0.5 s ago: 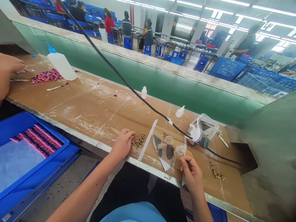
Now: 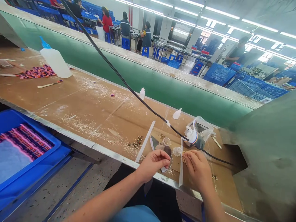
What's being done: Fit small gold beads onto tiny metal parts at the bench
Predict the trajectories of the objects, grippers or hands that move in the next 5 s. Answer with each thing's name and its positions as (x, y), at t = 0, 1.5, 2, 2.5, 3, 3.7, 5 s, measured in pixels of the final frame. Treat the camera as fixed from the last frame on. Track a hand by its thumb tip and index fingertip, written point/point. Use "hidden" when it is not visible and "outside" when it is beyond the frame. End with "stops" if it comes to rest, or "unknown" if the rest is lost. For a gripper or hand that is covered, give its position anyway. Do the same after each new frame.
right hand: (186, 156)/(183, 155) (183, 147)/(182, 151) (176, 159)/(173, 160) (173, 159)/(170, 161) (172, 160)/(170, 161) (173, 165)/(167, 159) (172, 166)/(171, 165)

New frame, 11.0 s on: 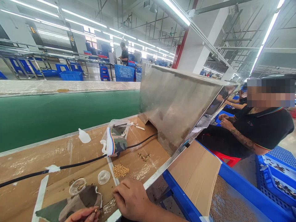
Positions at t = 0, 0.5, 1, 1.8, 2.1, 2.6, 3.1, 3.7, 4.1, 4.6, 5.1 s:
tiny gold metal part: hidden hidden (95, 209) outside outside outside outside outside outside outside outside
right hand: (115, 194)/(114, 195) (115, 195)/(114, 195) (116, 194)/(113, 197) (90, 220)/(89, 217) outside/(73, 221) (77, 218)/(75, 215) outside/(63, 221) (73, 218)/outside (71, 220)/outside stops

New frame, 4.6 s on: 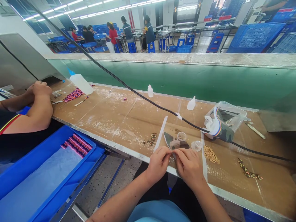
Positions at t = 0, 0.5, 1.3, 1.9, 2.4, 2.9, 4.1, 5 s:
left hand: (169, 153)/(173, 155) (169, 154)/(174, 157) (171, 149)/(167, 149) (169, 150)/(172, 151) stops

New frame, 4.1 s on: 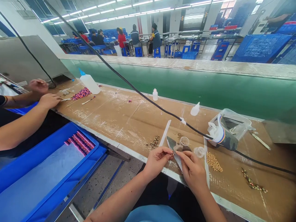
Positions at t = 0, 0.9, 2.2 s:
left hand: (174, 155)/(171, 154) (178, 157)/(173, 156) (179, 159)/(175, 158)
right hand: (182, 158)/(176, 152) (179, 160)/(176, 156) (180, 161)/(177, 160)

